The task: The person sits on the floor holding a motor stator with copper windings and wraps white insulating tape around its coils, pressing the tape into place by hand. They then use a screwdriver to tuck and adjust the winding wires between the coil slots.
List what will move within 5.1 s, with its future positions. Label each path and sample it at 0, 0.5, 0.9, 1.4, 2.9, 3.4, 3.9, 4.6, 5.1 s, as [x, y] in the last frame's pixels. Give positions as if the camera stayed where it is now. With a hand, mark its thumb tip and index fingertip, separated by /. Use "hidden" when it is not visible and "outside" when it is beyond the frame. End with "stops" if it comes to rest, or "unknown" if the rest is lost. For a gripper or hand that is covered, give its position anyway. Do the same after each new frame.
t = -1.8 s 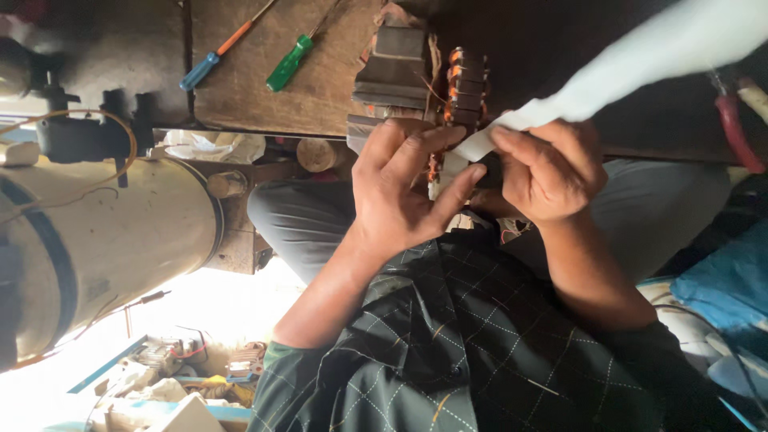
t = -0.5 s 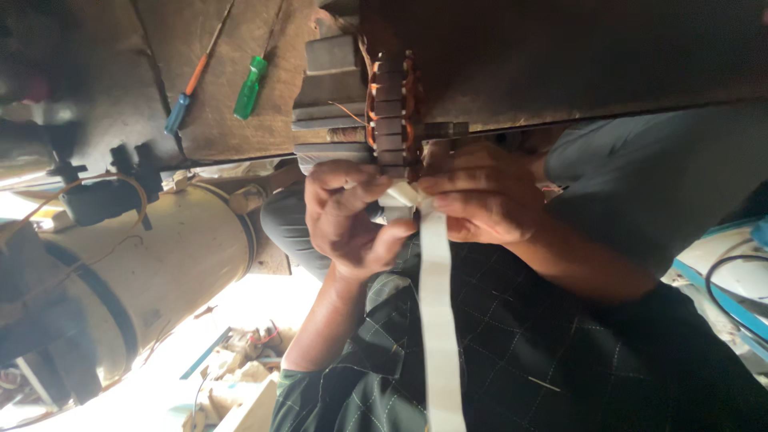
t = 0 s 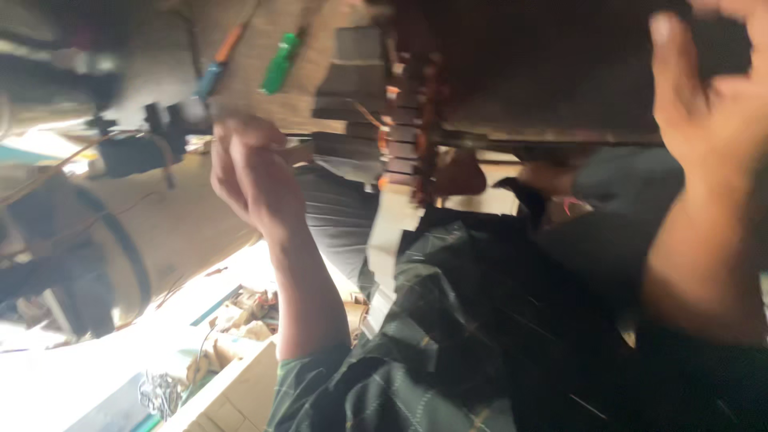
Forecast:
blue and orange screwdriver: [223, 53] [223, 53] [233, 41] [423, 97] [582, 157] [571, 191] [564, 201] [554, 233] [554, 214]
left hand: [255, 136]/[283, 132] [295, 68]/[278, 58] [228, 55]/[222, 43] [377, 113]/[378, 89] [367, 174]/[375, 110] [373, 169]/[386, 109] [372, 169]/[386, 111] [374, 164]/[388, 106] [373, 172]/[384, 109]
right hand: [648, 39]/[681, 18] [593, 66]/[609, 50] [608, 88]/[618, 77] [526, 137]/[528, 126] [516, 173]/[500, 183] [519, 204]/[498, 202] [495, 215]/[468, 183] [467, 210]/[454, 185] [429, 206]/[455, 197]

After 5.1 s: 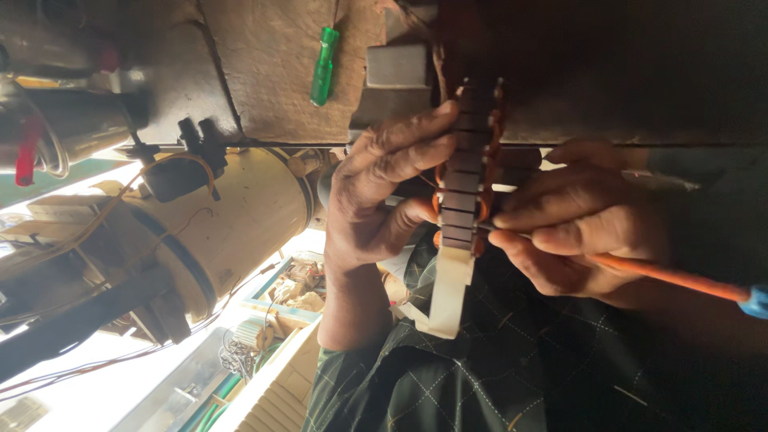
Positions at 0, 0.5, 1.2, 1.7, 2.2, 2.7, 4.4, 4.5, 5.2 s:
white insulating strip: [448, 298] [448, 298] [448, 298] [448, 298] [448, 298] [448, 298] [448, 298] [435, 304] [460, 185]
blue and orange screwdriver: [678, 278] [721, 238] [716, 267] [695, 279] [681, 254] [668, 227] hidden hidden [664, 32]
motor stator with copper windings: [469, 166] [466, 169] [459, 170] [467, 168] [466, 167] [471, 160] [478, 189] stops
left hand: [440, 223]/[447, 145] [434, 221]/[434, 144] [426, 218]/[424, 146] [433, 220]/[434, 140] [440, 218]/[443, 136] [441, 221]/[449, 136] [407, 303]/[371, 242] [427, 319]/[401, 260] [448, 208]/[446, 192]
right hand: [504, 245]/[538, 243] [516, 231]/[555, 217] [489, 235]/[537, 225] [488, 236]/[534, 225] [501, 228]/[537, 211] [518, 220]/[537, 206] unknown

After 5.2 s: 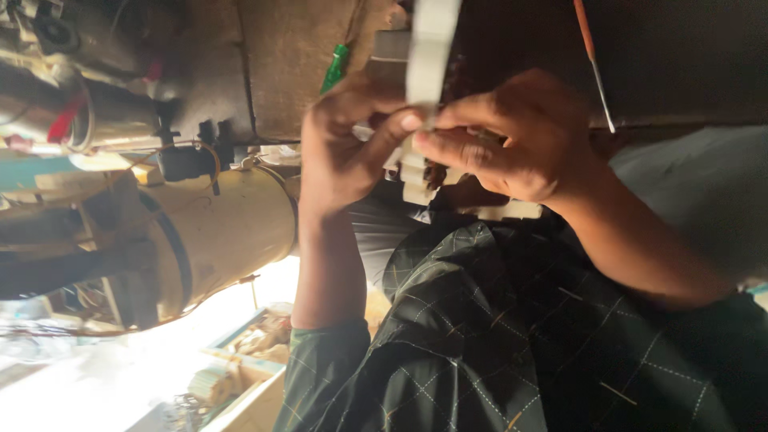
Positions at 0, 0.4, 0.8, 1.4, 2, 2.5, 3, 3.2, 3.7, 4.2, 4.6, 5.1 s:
white insulating strip: [426, 78] [459, 74] [551, 58] [453, 234] [561, 202] [588, 155] [549, 171] [521, 87] [436, 90] [332, 154] [387, 94] [402, 84]
motor stator with copper windings: [442, 120] [442, 120] [421, 117] [431, 107] [431, 101] [422, 98] [413, 99] [407, 102] [410, 110] [412, 149] stops
left hand: [419, 115]/[418, 107] [437, 121]/[438, 98] [389, 171]/[398, 117] [437, 163]/[410, 128] [432, 179]/[422, 127] [432, 179]/[420, 126] [444, 173]/[412, 125] [460, 159]/[399, 114] [441, 147]/[397, 119] [396, 150]/[341, 129] [396, 130]/[357, 104] [413, 125]/[392, 104]
right hand: [441, 150]/[427, 143] [453, 116]/[454, 116] [468, 143]/[482, 127] [482, 147]/[535, 121] [515, 127]/[560, 94] [554, 110]/[574, 92] [491, 142]/[518, 117] [473, 134]/[534, 88] [427, 140]/[456, 128] [425, 94]/[402, 99] [413, 102]/[398, 98] [441, 105]/[438, 106]

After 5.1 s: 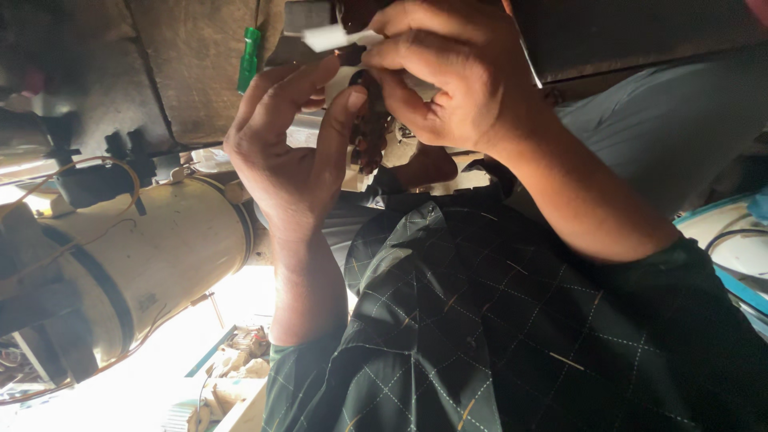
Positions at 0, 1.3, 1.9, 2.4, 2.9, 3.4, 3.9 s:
white insulating strip: [338, 38] [375, 58] [371, 82] [348, 93] [336, 97] [336, 95] [342, 106]
blue and orange screwdriver: [514, 22] hidden hidden hidden hidden hidden [382, 75]
motor stator with copper windings: [367, 118] [363, 76] [358, 98] [366, 112] [378, 98] [380, 103] [369, 142]
left hand: [360, 90]/[331, 67] [353, 70]/[344, 58] [284, 154]/[311, 89] [385, 145]/[302, 120] [355, 144]/[316, 125] [353, 140]/[317, 122] [364, 136]/[325, 129]
right hand: [389, 62]/[386, 62] [409, 40]/[418, 26] [405, 50]/[411, 38] [453, 57]/[470, 32] [551, 54]/[557, 51] [549, 49]/[557, 42] [353, 101]/[376, 104]

